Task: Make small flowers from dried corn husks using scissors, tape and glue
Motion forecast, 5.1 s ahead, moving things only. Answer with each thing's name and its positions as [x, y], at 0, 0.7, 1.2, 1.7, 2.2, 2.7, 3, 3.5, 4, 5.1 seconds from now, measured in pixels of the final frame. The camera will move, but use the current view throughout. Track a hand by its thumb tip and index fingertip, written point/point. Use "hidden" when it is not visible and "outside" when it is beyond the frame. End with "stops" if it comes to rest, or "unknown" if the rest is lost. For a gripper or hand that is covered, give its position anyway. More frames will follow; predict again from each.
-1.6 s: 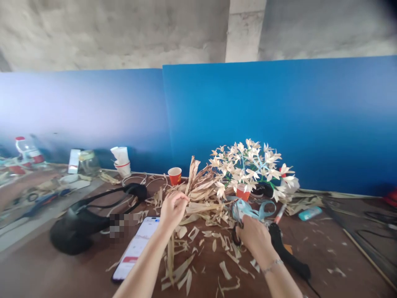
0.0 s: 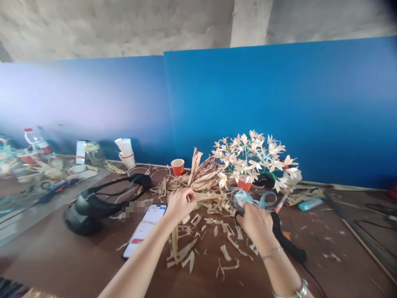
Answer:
black-handled scissors: [237, 208] [235, 207] [235, 210] [230, 205] [231, 206] [225, 205] [225, 205] [223, 205] [224, 205] [219, 211]
left hand: [191, 201]/[195, 201] [191, 194]/[189, 199] [197, 208]/[199, 209] [192, 256]/[195, 256] [192, 206]/[196, 210] [185, 196]/[188, 197] [191, 196]/[193, 195] [195, 192]/[198, 192] [208, 191]/[211, 191] [208, 192]/[207, 193]
right hand: [242, 214]/[245, 210] [239, 216]/[240, 214] [238, 217]/[240, 217] [234, 212]/[232, 207] [236, 214]/[230, 206] [232, 212]/[226, 204] [231, 212]/[226, 204] [230, 213]/[224, 205] [231, 212]/[226, 205] [216, 213]/[217, 207]

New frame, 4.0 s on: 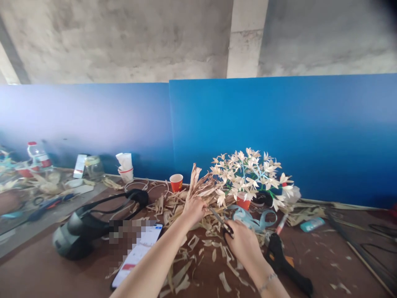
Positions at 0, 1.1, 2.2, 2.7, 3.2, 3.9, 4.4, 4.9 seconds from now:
black-handled scissors: [223, 224] [218, 231] [216, 231] [216, 233] [218, 236] [220, 236] [223, 230] [224, 228]
small corn husk piece: hidden [203, 210] [205, 211] [204, 212] [202, 214] [202, 216] [211, 226] [207, 215]
left hand: [206, 208]/[209, 209] [206, 210]/[205, 211] [207, 213]/[204, 216] [207, 213]/[204, 217] [204, 216]/[201, 218] [201, 222]/[201, 221] [214, 235]/[215, 234] [209, 215]/[207, 218]
right hand: [230, 233]/[224, 225] [214, 234]/[215, 227] [209, 232]/[210, 230] [209, 236]/[211, 230] [209, 241]/[212, 234] [211, 241]/[215, 228] [214, 229]/[221, 219] [215, 227]/[220, 220]

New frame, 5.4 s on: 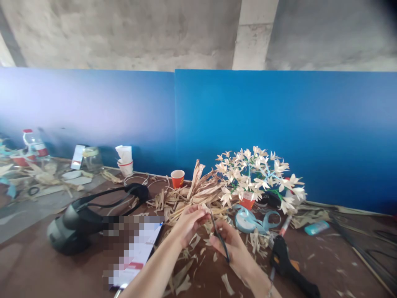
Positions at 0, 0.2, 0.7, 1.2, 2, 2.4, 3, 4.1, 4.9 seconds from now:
black-handled scissors: [218, 233] [218, 234] [218, 232] [217, 232] [217, 233] [217, 233] [217, 234] [224, 240] [239, 221]
small corn husk piece: [207, 210] [207, 210] [206, 211] [203, 208] [203, 207] [204, 210] [202, 211] [202, 218] [212, 217]
left hand: [207, 210]/[205, 212] [208, 211]/[205, 213] [207, 211]/[204, 213] [204, 206]/[202, 210] [204, 206]/[202, 204] [204, 206]/[203, 210] [204, 210]/[202, 214] [204, 216]/[202, 218] [212, 216]/[210, 217]
right hand: [211, 240]/[213, 232] [211, 241]/[213, 232] [210, 239]/[214, 232] [209, 240]/[213, 234] [209, 240]/[213, 235] [209, 239]/[213, 235] [209, 243]/[213, 239] [215, 241]/[219, 236] [240, 228]/[244, 224]

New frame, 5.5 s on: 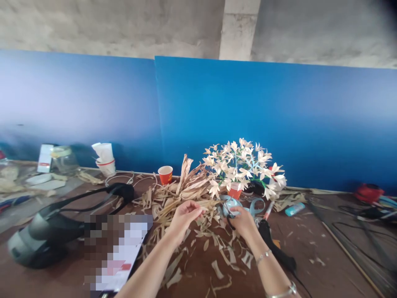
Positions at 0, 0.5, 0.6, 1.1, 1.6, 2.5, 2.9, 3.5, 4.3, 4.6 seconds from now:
small corn husk piece: [203, 210] [208, 213] [207, 212] [204, 209] [209, 210] [209, 216] [211, 214] [209, 215] [210, 216] hidden
left hand: [202, 209]/[200, 210] [208, 212]/[204, 214] [207, 212]/[203, 214] [202, 208]/[201, 211] [207, 211]/[207, 214] [207, 221]/[210, 226] [206, 219]/[208, 225] [207, 219]/[210, 218] [204, 215]/[205, 219] [199, 220]/[203, 220]
right hand: [228, 218]/[229, 210] [228, 212]/[228, 208] [228, 210]/[228, 206] [229, 217]/[232, 219] [218, 213]/[214, 210] [216, 221]/[213, 225] [218, 219]/[216, 224] [215, 218]/[213, 220] [220, 215]/[218, 219] [226, 208]/[222, 210]

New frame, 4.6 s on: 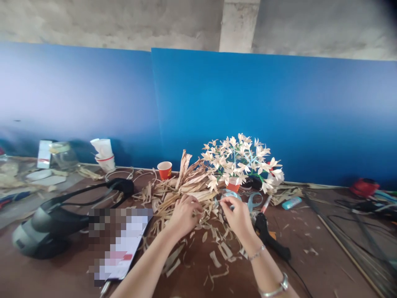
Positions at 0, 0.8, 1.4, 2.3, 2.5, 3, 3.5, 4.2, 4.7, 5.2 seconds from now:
long pale corn husk strip: hidden hidden hidden hidden hidden [192, 195] [190, 190] [195, 190] [183, 194] [162, 170]
left hand: [198, 213]/[202, 214] [194, 206]/[197, 208] [196, 204]/[199, 204] [196, 202]/[200, 203] [202, 206]/[208, 205] [192, 191]/[195, 202] [193, 193]/[190, 196] [199, 197]/[194, 202] [180, 195]/[179, 196] [170, 176]/[167, 173]
right hand: [224, 202]/[221, 204] [223, 217]/[218, 215] [220, 215]/[217, 216] [227, 211]/[225, 200] [219, 212]/[215, 211] [218, 211]/[213, 209] [202, 205]/[198, 208] [203, 204]/[201, 212] [232, 194]/[231, 195] [233, 194]/[231, 196]

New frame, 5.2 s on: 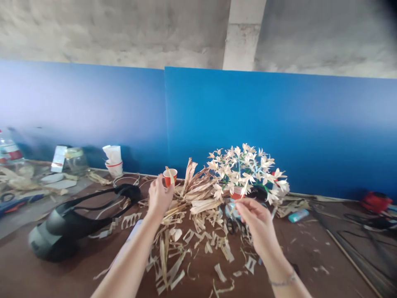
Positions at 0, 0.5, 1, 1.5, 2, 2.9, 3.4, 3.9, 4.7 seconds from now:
long pale corn husk strip: [170, 176] [176, 188] stops
thin corn husk sliver: [234, 203] [220, 222] [214, 225] [218, 226] [217, 222] [213, 216] [205, 212] [213, 220] [215, 223]
left hand: [177, 183]/[174, 180] [216, 218]/[214, 225] [214, 233]/[216, 240] [212, 228]/[223, 222] [215, 228]/[220, 219] [198, 205]/[197, 208] [204, 208]/[201, 214] [216, 218]/[210, 227] [212, 216]/[209, 224]
right hand: [239, 203]/[237, 205] [219, 231]/[216, 235] [220, 227]/[214, 230] [222, 232]/[223, 244] [220, 227]/[220, 233] [226, 221]/[226, 227] [224, 225]/[224, 217] [218, 230]/[217, 233] [221, 228]/[221, 234]

